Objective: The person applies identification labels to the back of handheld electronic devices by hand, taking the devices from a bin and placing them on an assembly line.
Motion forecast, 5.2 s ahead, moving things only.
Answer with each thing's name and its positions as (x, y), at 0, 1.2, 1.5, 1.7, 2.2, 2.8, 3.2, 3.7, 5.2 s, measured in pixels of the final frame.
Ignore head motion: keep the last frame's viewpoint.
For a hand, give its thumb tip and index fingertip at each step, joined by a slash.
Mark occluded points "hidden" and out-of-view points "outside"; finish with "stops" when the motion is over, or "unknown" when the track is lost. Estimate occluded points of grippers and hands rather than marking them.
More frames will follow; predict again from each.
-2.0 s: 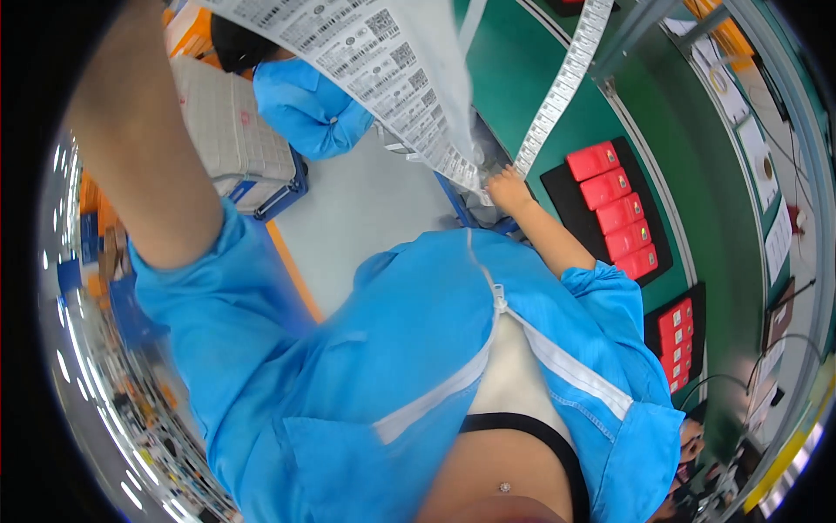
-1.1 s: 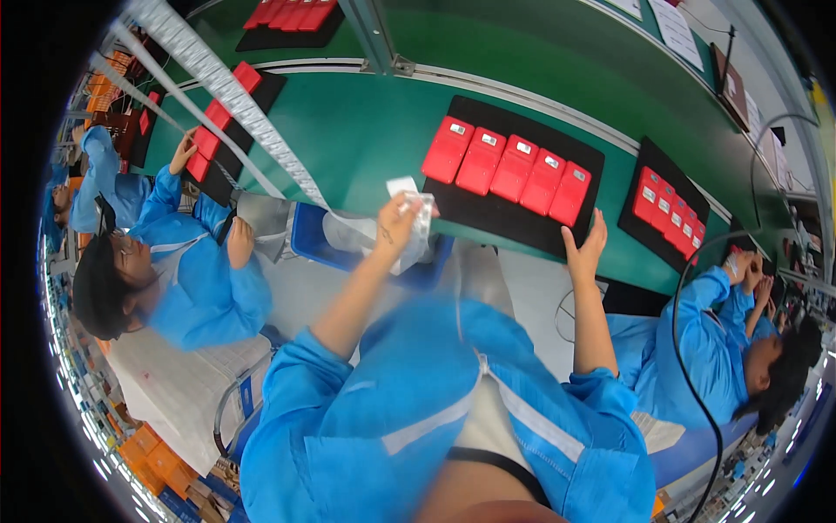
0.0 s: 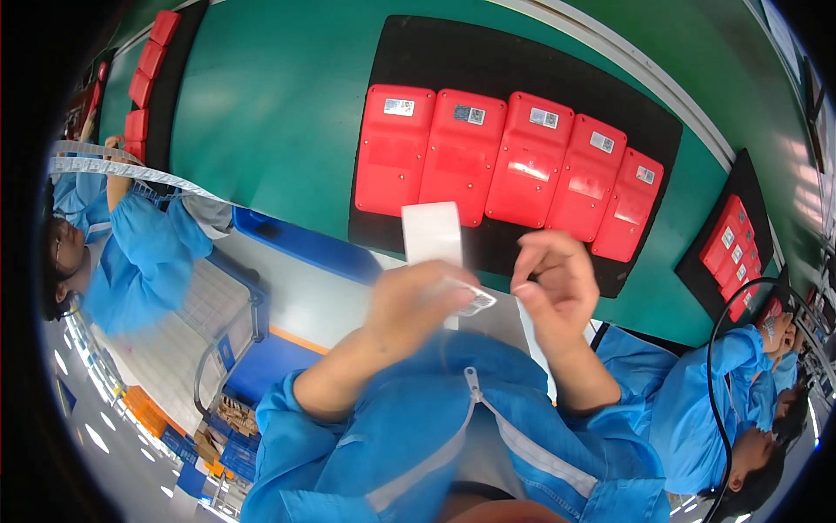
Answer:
short strip of label backing paper: (438, 255) (525, 251) (526, 249) (523, 253) (531, 266) (518, 241) (495, 254) (481, 252) (441, 244)
white barcode label: hidden hidden hidden hidden (598, 201) (583, 187) stops
white barcode label: hidden hidden hidden hidden hidden hidden (507, 270) (548, 170) hidden
left hand: (459, 286)/(464, 280) (536, 281)/(539, 274) (534, 275)/(538, 269) (533, 268)/(527, 267) (536, 284)/(536, 280) (529, 270)/(532, 265) (509, 271)/(505, 268) (494, 284)/(497, 274) (454, 280)/(460, 271)
right hand: (521, 285)/(536, 237) (632, 218)/(635, 215) (628, 215)/(635, 217) (623, 220)/(643, 221) (604, 219)/(610, 216) (599, 188)/(602, 190) (550, 253)/(563, 232) (573, 181)/(578, 176) (504, 167)/(510, 161)

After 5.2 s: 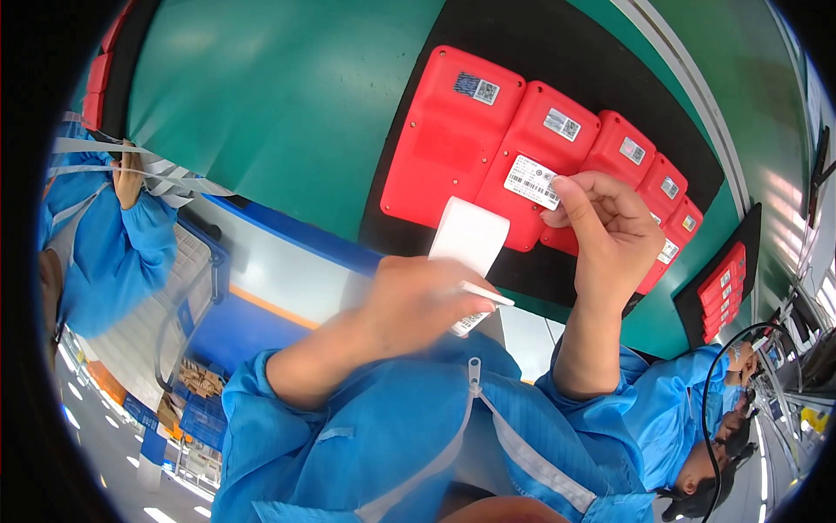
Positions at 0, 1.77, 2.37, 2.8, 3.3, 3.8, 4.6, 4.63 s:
short strip of label backing paper: (470, 255) (410, 241) (420, 280) (243, 266) (389, 271) (410, 285) (429, 282) (430, 283)
left hand: (483, 301)/(490, 291) (411, 273)/(418, 263) (422, 344)/(433, 335) (237, 273)/(222, 211) (403, 273)/(404, 262) (423, 289)/(430, 273) (430, 282)/(440, 269) (434, 282)/(442, 271)

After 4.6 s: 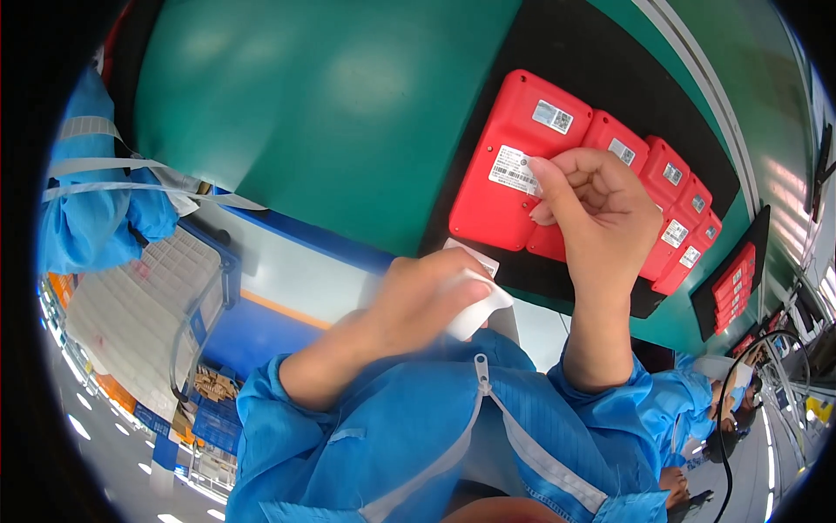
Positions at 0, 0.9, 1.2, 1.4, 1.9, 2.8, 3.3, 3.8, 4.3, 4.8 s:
short strip of label backing paper: (475, 293) (520, 288) (527, 287) (528, 289) (547, 299) (567, 293) (583, 305) (594, 299) (595, 299) (612, 307)
left hand: (481, 293)/(485, 280) (534, 300)/(538, 282) (537, 289)/(540, 275) (538, 283)/(537, 275) (563, 286)/(561, 279) (572, 289)/(571, 283) (601, 303)/(596, 286) (605, 302)/(602, 290) (606, 294)/(601, 284) (625, 301)/(616, 290)
right hand: (539, 164)/(551, 164) (602, 205)/(608, 198) (602, 202)/(606, 195) (594, 195)/(600, 194) (574, 289)/(588, 275) (638, 203)/(643, 208) (608, 300)/(617, 288) (668, 228)/(670, 227) (660, 221)/(666, 222) (629, 307)/(640, 296)

